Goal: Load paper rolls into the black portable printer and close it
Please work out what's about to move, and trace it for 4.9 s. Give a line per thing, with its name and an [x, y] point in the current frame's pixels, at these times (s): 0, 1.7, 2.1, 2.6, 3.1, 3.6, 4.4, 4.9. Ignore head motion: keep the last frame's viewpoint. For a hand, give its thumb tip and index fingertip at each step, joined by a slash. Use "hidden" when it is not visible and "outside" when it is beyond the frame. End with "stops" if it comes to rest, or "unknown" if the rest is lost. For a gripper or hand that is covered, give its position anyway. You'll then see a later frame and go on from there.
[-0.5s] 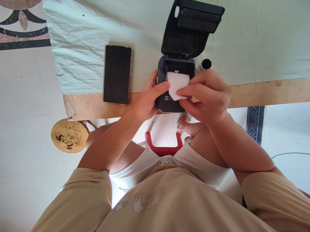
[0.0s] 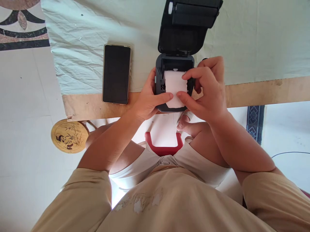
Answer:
black portable printer: [175, 77] [179, 81] [179, 83] [178, 82] [177, 81] stops
white paper roll with narrow core: [176, 82] hidden hidden hidden hidden hidden [182, 88] [259, 57]
left hand: [174, 92]/[169, 72] [176, 95]/[170, 64] [168, 82]/[170, 65] [156, 71]/[174, 67] [155, 72]/[171, 73] [155, 69]/[174, 67] [169, 82]/[176, 68] [165, 74]/[174, 70]
right hand: [179, 94]/[183, 80] [186, 94]/[199, 56] [184, 96]/[194, 57] [187, 92]/[195, 54] [184, 96]/[196, 52] [184, 97]/[199, 56] [184, 91]/[181, 83] [255, 69]/[242, 47]

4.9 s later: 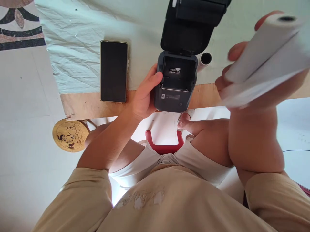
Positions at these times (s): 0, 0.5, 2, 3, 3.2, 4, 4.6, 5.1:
white paper roll with narrow core: [264, 50] [246, 51] hidden [235, 48] stops
thin white paper roll with wide black core: [203, 61] [203, 61] hidden [180, 75] [179, 79] [180, 83] hidden hidden
left hand: [162, 71]/[173, 66] [162, 71]/[174, 66] [161, 70]/[172, 67] [168, 74]/[173, 65] [167, 77]/[170, 65] [178, 95]/[170, 61] [174, 89]/[165, 57] [170, 83]/[170, 63]
right hand: [259, 62]/[246, 39] [231, 49]/[238, 53] unknown

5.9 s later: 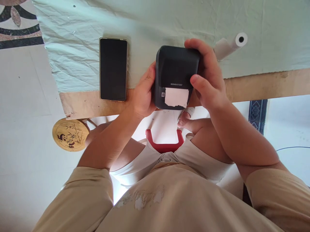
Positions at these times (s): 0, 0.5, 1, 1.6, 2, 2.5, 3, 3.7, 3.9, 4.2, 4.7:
white paper roll with narrow core: [234, 44] [234, 44] [234, 44] [234, 44] [234, 44] [234, 44] [230, 44] [262, 34] [217, 57] [184, 66] [176, 76]
thin white paper roll with wide black core: hidden [178, 87] [179, 76] [219, 67] [221, 55] [205, 53] [211, 49] stops
left hand: [154, 67]/[170, 68] [157, 63]/[178, 63] [167, 72]/[176, 61] [167, 70]/[177, 68] [161, 66]/[174, 67] [159, 66]/[172, 66] [159, 67]/[174, 67] [159, 67]/[171, 68] [165, 71]/[172, 65] [171, 76]/[173, 63] [165, 71]/[171, 63]
right hand: [193, 81]/[191, 44] [196, 80]/[207, 41] [190, 74]/[189, 65] [222, 76]/[223, 52] [208, 58]/[208, 61] [201, 67]/[204, 33] [219, 59]/[232, 26] [255, 44]/outside [201, 77]/[227, 22] [187, 77]/[188, 61] [184, 86]/[181, 89]

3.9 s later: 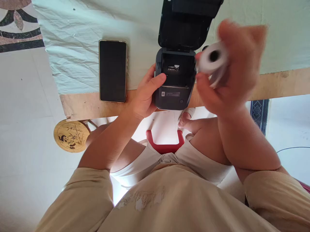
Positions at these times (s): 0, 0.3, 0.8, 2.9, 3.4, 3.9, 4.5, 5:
white paper roll with narrow core: [213, 59] [183, 68] [175, 78] hidden hidden hidden hidden hidden
left hand: [163, 72]/[171, 67] [169, 78]/[172, 64] [164, 73]/[169, 65] [163, 75]/[169, 55] [165, 80]/[168, 64] [151, 66]/[171, 64] [155, 70]/[170, 71] [158, 76]/[165, 74]
right hand: [200, 78]/[224, 24] [186, 78]/[186, 62] [183, 87]/[180, 91] [181, 92]/[193, 46] [180, 91]/[191, 46] [187, 87]/[194, 47] [180, 95]/[194, 44] [182, 96]/[194, 41]

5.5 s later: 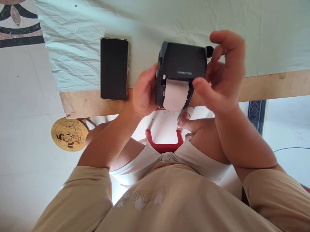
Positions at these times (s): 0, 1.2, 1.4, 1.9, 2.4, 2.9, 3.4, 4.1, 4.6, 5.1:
white paper roll with narrow core: [176, 88] [238, 55] [246, 51] [235, 49] [234, 47] stops
thin white paper roll with wide black core: [209, 52] [209, 52] [209, 52] [209, 52] [209, 52] [204, 55] [198, 60] [188, 69] [181, 76] [185, 80]
left hand: [157, 67]/[175, 62] [170, 74]/[178, 62] [170, 72]/[178, 66] [170, 74]/[180, 65] [166, 70]/[177, 66] [157, 68]/[172, 67] [162, 67]/[174, 65] [176, 82]/[176, 64] [175, 77]/[173, 65] [180, 89]/[174, 62]

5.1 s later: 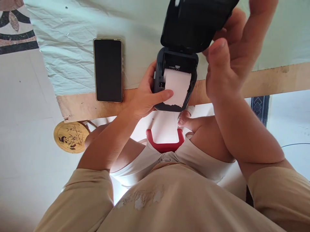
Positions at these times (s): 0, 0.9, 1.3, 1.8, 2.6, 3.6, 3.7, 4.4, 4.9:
black portable printer: [176, 73] [171, 76] [171, 75] [172, 75] [172, 73] [181, 73] [182, 74] [174, 75] [172, 70]
thin white paper roll with wide black core: [177, 80] hidden hidden hidden hidden [184, 76] [184, 76] [190, 77] [219, 55]
left hand: [175, 89]/[169, 61] [162, 75]/[166, 63] [164, 74]/[166, 66] [164, 76]/[167, 61] [147, 63]/[173, 65] [168, 76]/[171, 60] [169, 76]/[172, 60] [166, 75]/[171, 61] [158, 66]/[171, 64]
right hand: [219, 40]/outside [177, 88]/[187, 41] [179, 86]/[186, 43] [180, 86]/[186, 43] [185, 79]/[189, 36] [220, 51]/[226, 41] [218, 53]/[226, 56] [191, 89]/[197, 62] [209, 57]/[211, 59]

